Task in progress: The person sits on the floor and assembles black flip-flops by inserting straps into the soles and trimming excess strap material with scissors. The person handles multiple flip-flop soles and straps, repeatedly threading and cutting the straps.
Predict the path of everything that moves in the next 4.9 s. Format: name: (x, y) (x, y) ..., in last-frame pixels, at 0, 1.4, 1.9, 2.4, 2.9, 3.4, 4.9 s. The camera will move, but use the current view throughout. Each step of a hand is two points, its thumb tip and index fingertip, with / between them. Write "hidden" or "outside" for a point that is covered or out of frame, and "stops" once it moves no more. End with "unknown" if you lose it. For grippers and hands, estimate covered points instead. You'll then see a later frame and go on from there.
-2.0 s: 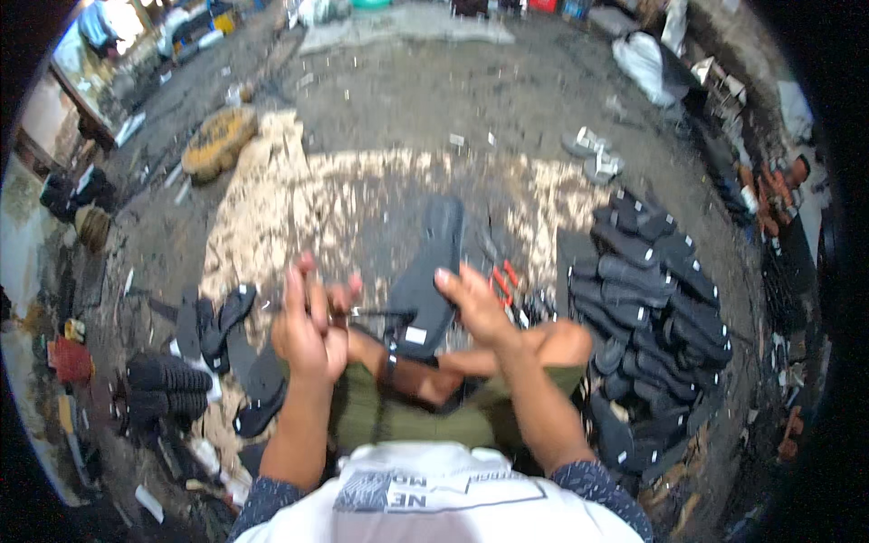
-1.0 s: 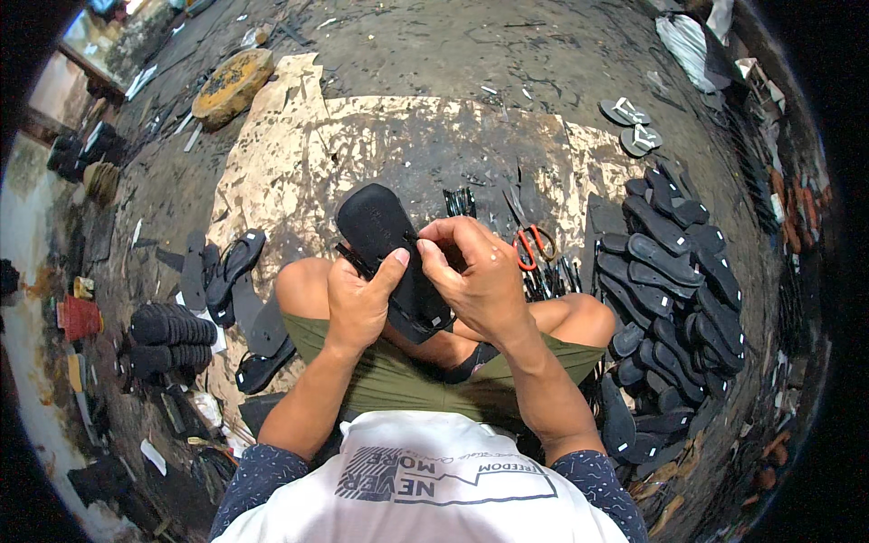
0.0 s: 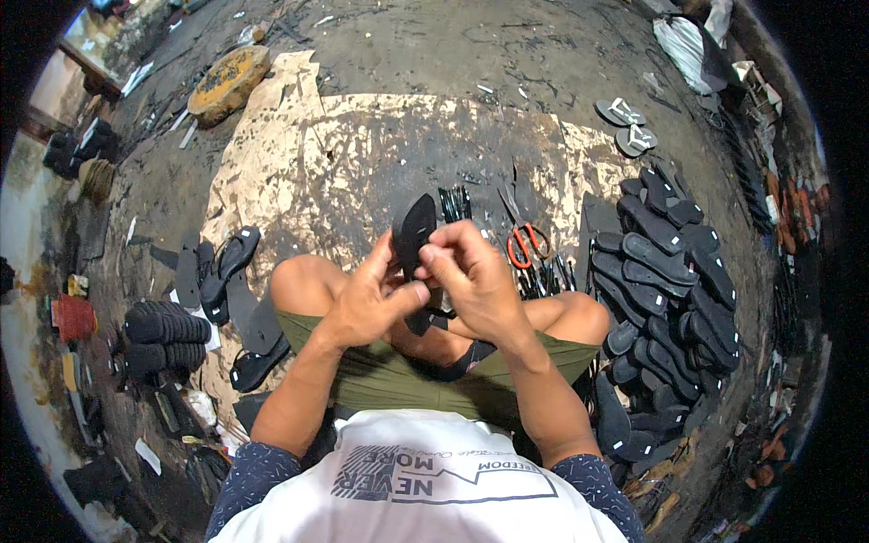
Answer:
black flip-flop sole: hidden (537, 234) (332, 348) stops
black flip-flop strap: hidden hidden hidden (454, 222) (439, 254) (457, 255) (371, 239)
bundle of black straps: (456, 206) (456, 206) (458, 221) (465, 199) (453, 224) stops
left hand: (421, 291)/(413, 226) (304, 237)/(304, 210) (288, 323)/(238, 292) (446, 213)/(445, 203) (430, 230)/(424, 203) (445, 229)/(444, 202) (372, 253)/(369, 226)
right hand: (426, 254)/(427, 249) (533, 255)/(527, 211) (455, 224)/(463, 220) (457, 237)/(462, 227) (447, 230)/(448, 225) (469, 225)/(467, 224) (394, 253)/(388, 235)

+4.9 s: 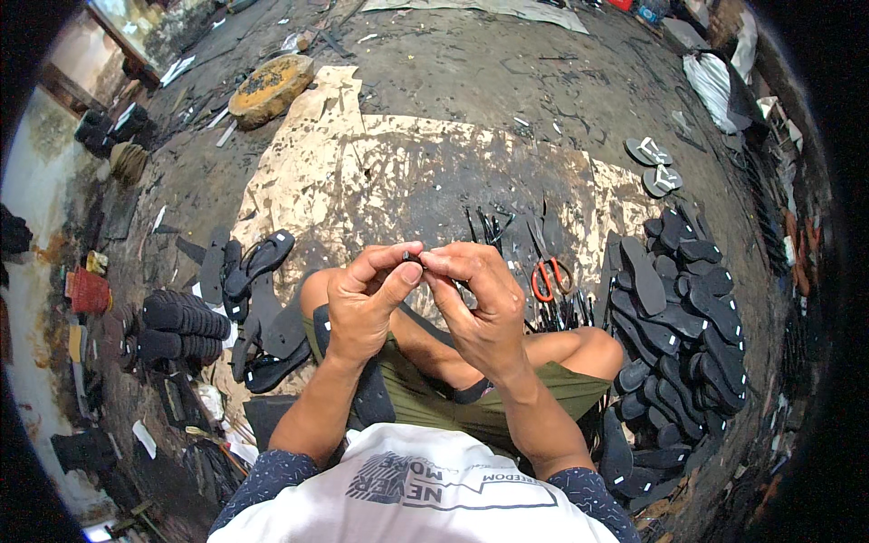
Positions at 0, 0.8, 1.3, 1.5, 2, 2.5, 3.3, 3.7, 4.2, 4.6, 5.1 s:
black flip-flop sole: (356, 377) (361, 386) (404, 283) (406, 285) (431, 265) (421, 256) (488, 246) (477, 246) (419, 282) (424, 289) (427, 280)
black flip-flop strap: (413, 261) (476, 382) (413, 313) (421, 303) (448, 293) (442, 239) (386, 266) (366, 248) (420, 317) (439, 321) (440, 329)
left hand: (412, 274)/(412, 248) (341, 371)/(332, 346) (401, 303)/(398, 281) (400, 305)/(396, 281) (423, 291)/(418, 241) (392, 256)/(392, 239) (423, 273)/(422, 267) (395, 261)/(408, 251) (407, 244)/(415, 216) (428, 281)/(430, 260) (434, 296)/(428, 275)
right hand: (434, 276)/(430, 259) outside/(492, 532) (424, 309)/(430, 294) (421, 314)/(430, 301) (440, 287)/(451, 277) (457, 327)/(469, 290) (477, 261)/(471, 280) (475, 256)/(462, 265) (479, 275)/(473, 271) (462, 271)/(463, 261) (448, 284)/(458, 276)

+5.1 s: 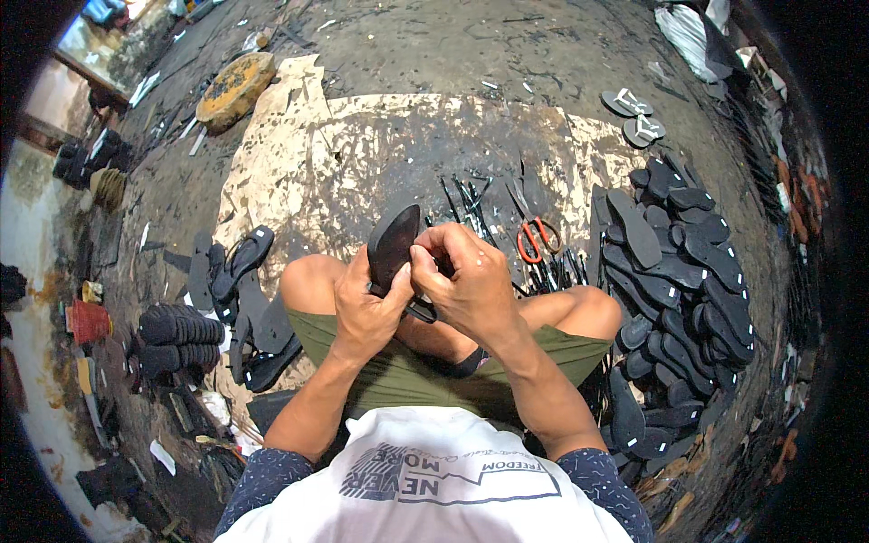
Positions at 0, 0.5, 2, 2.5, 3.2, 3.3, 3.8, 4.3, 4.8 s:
black flip-flop sole: (395, 251) (406, 250) (427, 269) (429, 242) (402, 251) (393, 274) (392, 291) (392, 251) (248, 259)
black flip-flop sole: (634, 227) (634, 227) (634, 227) (634, 227) (634, 227) (634, 227) (634, 227) (634, 227) (622, 193)
black flip-flop strap: (415, 301) (428, 297) (435, 288) (434, 300) (423, 250) (419, 268) (415, 276) (413, 285) hidden
left hand: (407, 267)/(400, 247) (417, 263)/(404, 239) (415, 270)/(407, 227) (418, 273)/(407, 227) (311, 256)/(352, 237) (343, 272)/(357, 240) (409, 274)/(409, 229) (373, 269)/(384, 231) (257, 238)/(241, 205)
right hand: (418, 253)/(428, 244) (426, 251)/(437, 243) (435, 255)/(440, 253) (429, 262)/(442, 259) (465, 255)/(462, 220) (468, 257)/(456, 226) (454, 265)/(440, 214) (427, 264)/(424, 237) (625, 220)/(632, 204)

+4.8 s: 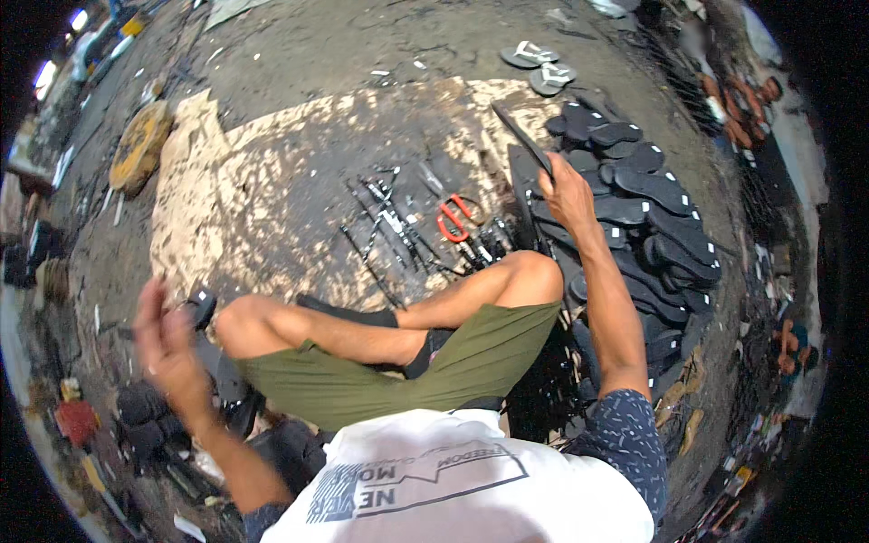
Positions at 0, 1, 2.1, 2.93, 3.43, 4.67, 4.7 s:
black flip-flop sole: (530, 147) (231, 354) (258, 340) (268, 348) (269, 341) (213, 368) (200, 368)
orange-handled scissors: (449, 209) (449, 209) (376, 356) (380, 345) (369, 317) (417, 303) (417, 303)
left hand: (176, 310)/(152, 283) (234, 291)/(289, 246) (226, 325)/(284, 271) (258, 331)/(287, 275) (246, 304)/(268, 272) (210, 306)/(191, 291) (187, 313)/(171, 302)
right hand: (541, 172)/(545, 154) (401, 152)/(398, 152) (333, 321)/(331, 338) (340, 330)/(344, 323) (356, 293)/(347, 287) (354, 207)/(368, 198) (367, 191)/(380, 184)

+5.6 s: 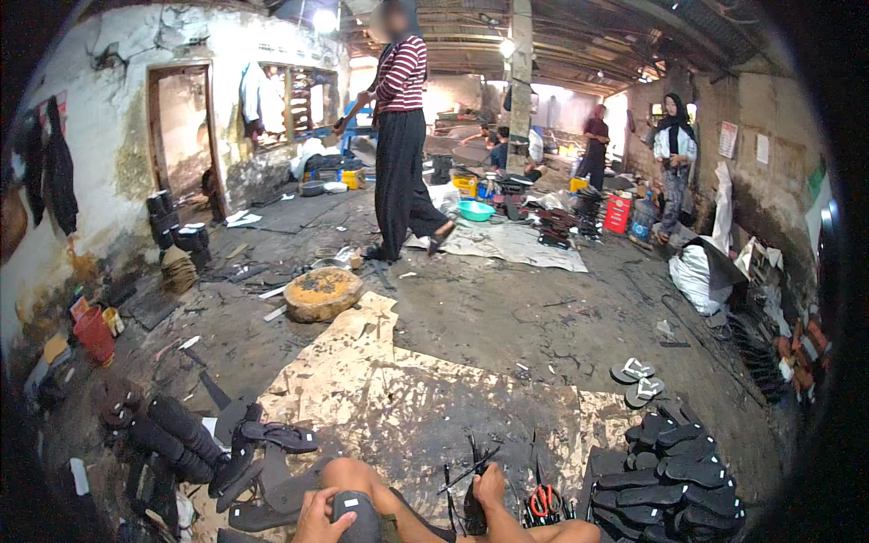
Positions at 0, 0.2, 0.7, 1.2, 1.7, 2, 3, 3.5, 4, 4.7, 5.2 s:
black flip-flop strap: (478, 468) (483, 471) (499, 471) (492, 446) (468, 474) (489, 451) (429, 464) (418, 470) (424, 467) (419, 472) outside
left hand: (351, 514)/(335, 486) (345, 485)/(334, 468) (441, 471)/(445, 458) (458, 463)/(458, 447) (450, 464)/(455, 449) (434, 462)/(440, 452) (421, 465)/(421, 450) (410, 469)/(410, 453) (419, 468)/(419, 455) (416, 474)/(415, 459) (372, 525)/(369, 494)
right hand: (474, 477)/(489, 468) (484, 470)/(489, 470) (498, 468)/(505, 471) (495, 454)/(495, 447) (468, 474)/(462, 470) (489, 463)/(490, 453) (437, 481)/(435, 467) (427, 480)/(425, 468) (434, 481)/(432, 468) (421, 481)/(427, 472) outside/(542, 521)

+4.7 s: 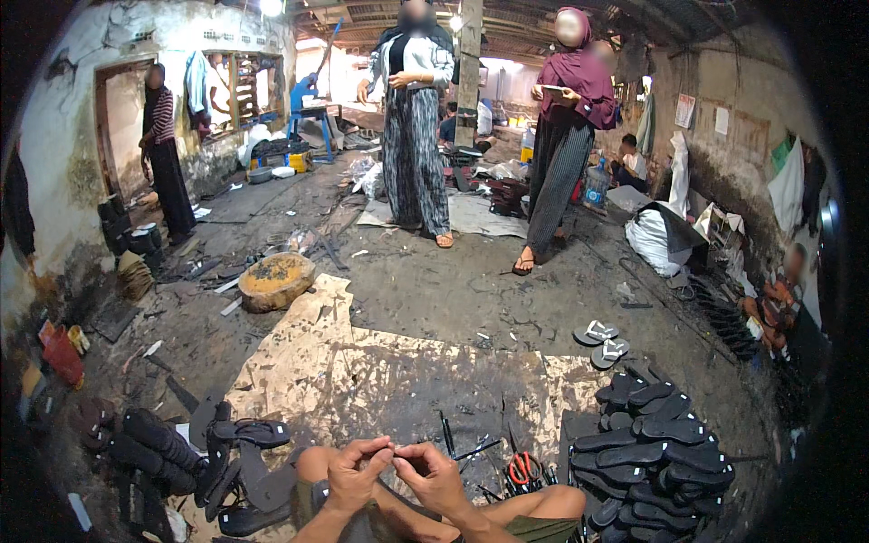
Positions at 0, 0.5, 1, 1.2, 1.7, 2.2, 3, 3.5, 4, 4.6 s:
black flip-flop sole: (337, 516) (355, 513) (357, 531) (355, 488) (394, 444) (389, 448) (398, 440) (415, 434) (415, 435) (404, 444)
black flip-flop strap: (392, 452) (510, 528) (438, 484) (426, 475) (407, 461) (412, 456) (420, 450) (427, 444) (426, 444) hidden
left hand: (390, 455)/(386, 440) (355, 512)/(346, 480) (350, 521)/(351, 508) (336, 473)/(338, 460) (390, 452)/(384, 439) (393, 458)/(384, 437) (409, 453)/(400, 419) (414, 454)/(408, 421) (411, 454)/(405, 422) (416, 448)/(407, 418)
right hand: (396, 462)/(400, 452) (532, 524)/(520, 499) outside (482, 465)/(474, 454) (403, 457)/(409, 444) (403, 457)/(414, 450) (412, 446)/(420, 442) (417, 443)/(426, 439) (414, 443)/(425, 437) (425, 440)/(428, 439)

